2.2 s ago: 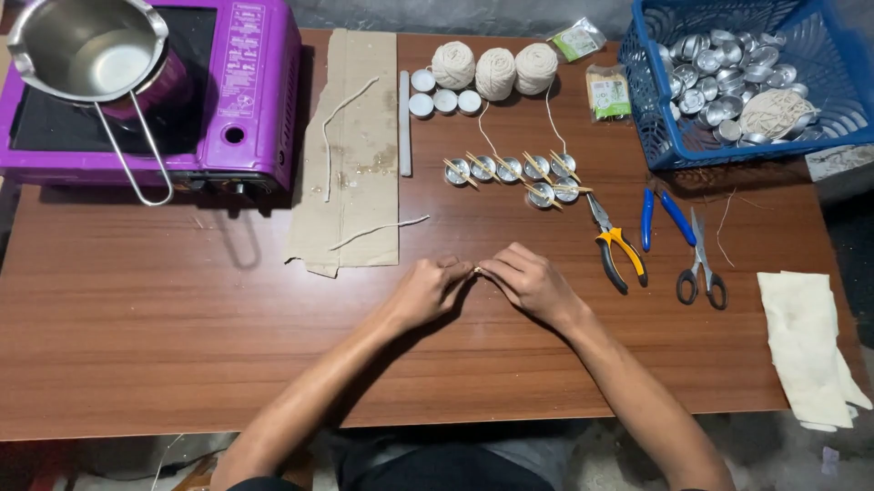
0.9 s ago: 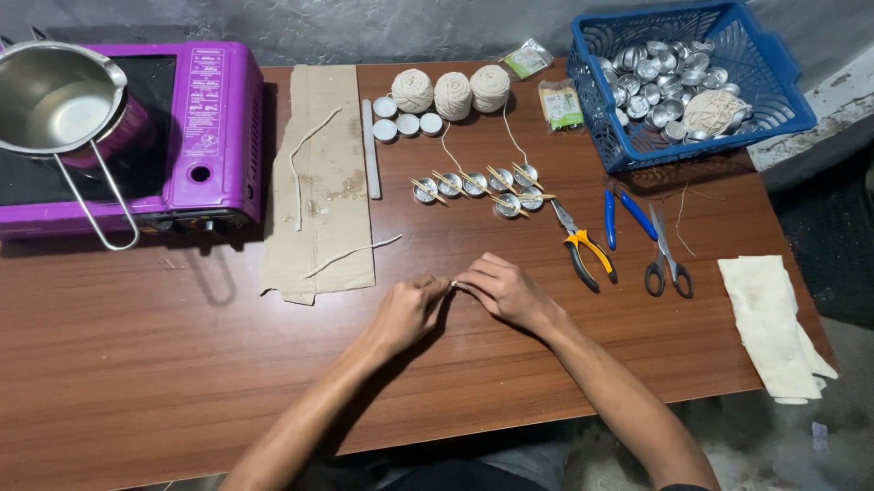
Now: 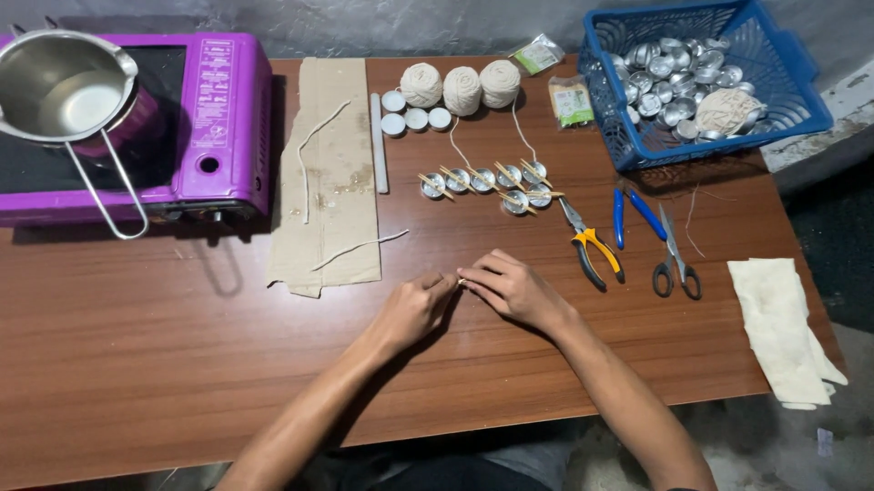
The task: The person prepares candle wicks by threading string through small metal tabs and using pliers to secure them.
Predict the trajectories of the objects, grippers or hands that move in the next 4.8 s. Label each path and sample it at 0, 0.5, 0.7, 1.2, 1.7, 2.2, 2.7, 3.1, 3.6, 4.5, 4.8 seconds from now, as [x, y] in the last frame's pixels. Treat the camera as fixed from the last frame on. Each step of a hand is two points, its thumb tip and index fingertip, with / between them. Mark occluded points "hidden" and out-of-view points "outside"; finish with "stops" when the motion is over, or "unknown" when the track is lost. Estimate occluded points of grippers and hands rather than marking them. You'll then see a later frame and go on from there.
thin copper wire: [715, 198] [715, 198] [715, 198] [715, 198] [715, 198] [715, 198] [715, 198] [715, 198] [715, 198] [701, 189] [697, 186]
left hand: [450, 293]/[458, 291] [451, 296]/[460, 292] [452, 299]/[459, 291] [452, 302]/[451, 284] [452, 300]/[452, 294] [448, 305]/[452, 295] [442, 313]/[451, 296] [447, 302]/[454, 299] [452, 305]/[458, 303] stops
right hand: [467, 284]/[460, 279] [465, 286]/[460, 285] [465, 287]/[460, 285] [466, 289]/[460, 287] [466, 289]/[458, 288] [468, 290]/[461, 288] [470, 290]/[464, 287] [469, 294]/[466, 291] [504, 267]/[500, 254] [678, 202]/[681, 204] [688, 188]/[689, 186]

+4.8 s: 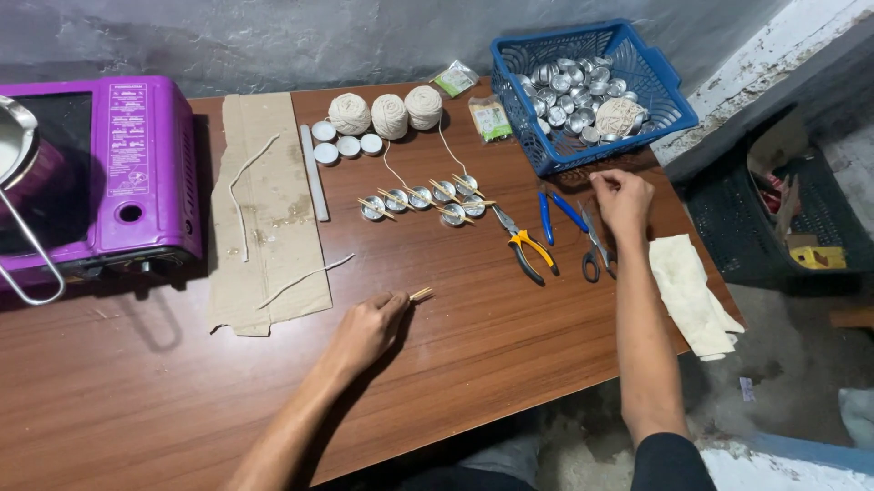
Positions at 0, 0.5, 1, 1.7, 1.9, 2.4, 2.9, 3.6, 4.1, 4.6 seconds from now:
wooden stick pair with wick: [418, 295] [418, 296] [416, 291] [418, 295] [419, 295] [414, 298] [415, 304] [416, 314] [411, 310] [418, 303]
thin copper wire: [601, 175] [580, 227] [540, 237] [420, 303] [419, 303] [414, 303] [416, 309] [415, 317] [411, 313] [413, 309]
left hand: [404, 311]/[410, 308] [406, 313]/[411, 311] [407, 312]/[414, 303] [407, 306]/[419, 298] [410, 309]/[420, 302] [408, 309]/[418, 302] [408, 313]/[418, 307] [409, 318]/[416, 325] [407, 317]/[419, 311] [405, 315]/[418, 306]
right hand: [595, 178]/[595, 175] [593, 239]/[580, 232] [537, 239]/[534, 226] [426, 299]/[416, 280] [423, 301]/[415, 283] [419, 300]/[416, 294] [424, 310]/[416, 296] [433, 320]/[424, 312] [419, 310]/[416, 308] [421, 303]/[420, 290]

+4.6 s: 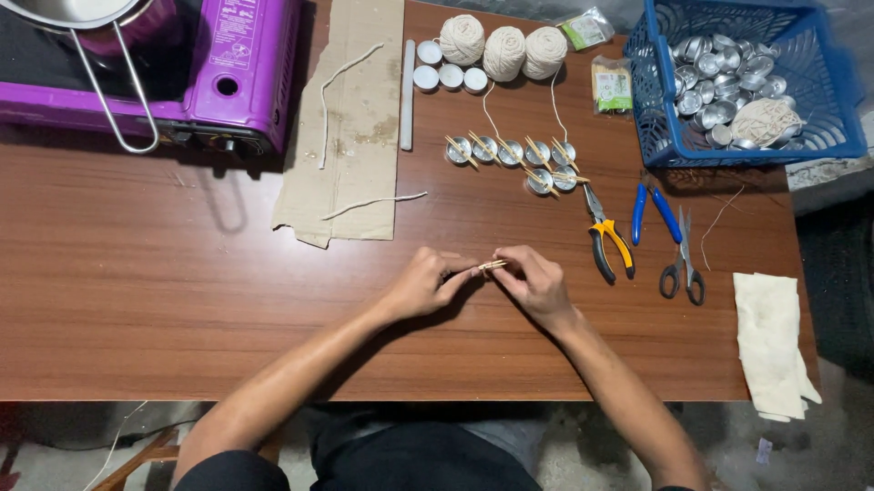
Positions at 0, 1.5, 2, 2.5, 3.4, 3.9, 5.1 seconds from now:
blue-handled wire cutters: [650, 203] [650, 203] [650, 203] [650, 203] [650, 203] [650, 203] [574, 255]
left hand: [476, 274]/[492, 268] [469, 264]/[474, 263] [457, 269]/[470, 262] [462, 273]/[474, 268] [454, 269]/[472, 262] [454, 272]/[471, 264] [461, 280]/[466, 276]
right hand: [491, 265]/[495, 252] [485, 278]/[487, 275] [494, 272]/[492, 266] [496, 263]/[495, 262] [586, 256]/[607, 250] [669, 270]/[696, 276] [559, 271]/[577, 271]

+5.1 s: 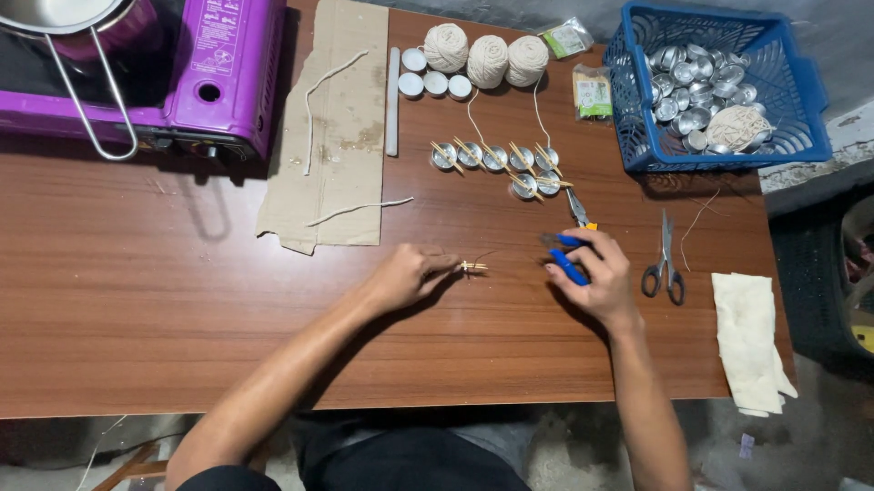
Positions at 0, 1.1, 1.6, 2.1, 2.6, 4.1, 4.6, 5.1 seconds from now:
blue-handled wire cutters: [564, 251] [513, 273] [511, 275] [514, 282] [534, 267] [622, 231] stops
thin copper wire: [479, 256] [477, 261] [476, 264] [481, 262] [471, 277] stops
right hand: [550, 266]/[568, 266] [506, 287]/[527, 287] [505, 286]/[518, 287] [508, 288]/[528, 295] [527, 275]/[546, 284] [509, 228]/[515, 227] [631, 219]/[638, 224] [487, 274]/[487, 262]

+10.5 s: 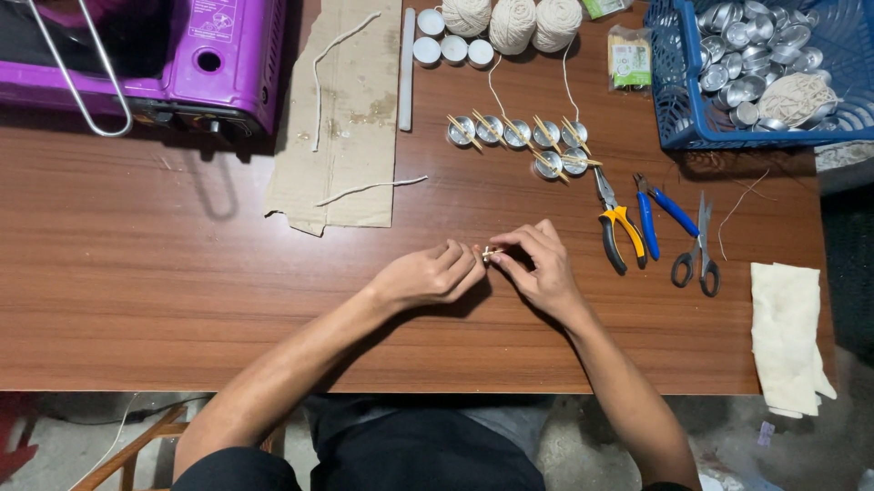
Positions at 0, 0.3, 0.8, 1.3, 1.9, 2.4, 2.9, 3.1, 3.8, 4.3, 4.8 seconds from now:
wooden stick pair with wick: [489, 254] [489, 253] [490, 259] [485, 236] [489, 243] [495, 252] stops
yellow and black needle-nose pliers: [615, 214] [615, 214] [615, 214] [617, 217] [630, 248] [536, 311] [515, 311] stops
left hand: [469, 263]/[476, 250] [468, 260]/[474, 256] [480, 266]/[477, 265] [470, 240]/[458, 256] [474, 244]/[461, 264] [480, 254]/[466, 277] [480, 257]/[484, 278] [480, 258]/[485, 278] [479, 260]/[482, 279] [485, 262]/[488, 282] [488, 258]/[478, 279]
right hand: [493, 255]/[492, 245] [493, 254]/[493, 250] [497, 261]/[496, 259] [602, 228]/[638, 232] [633, 264]/[628, 274] [552, 318]/[523, 327] [530, 317]/[509, 331] [530, 318]/[512, 335] [532, 320]/[521, 339] [516, 345]/[524, 324] [516, 351]/[508, 333]

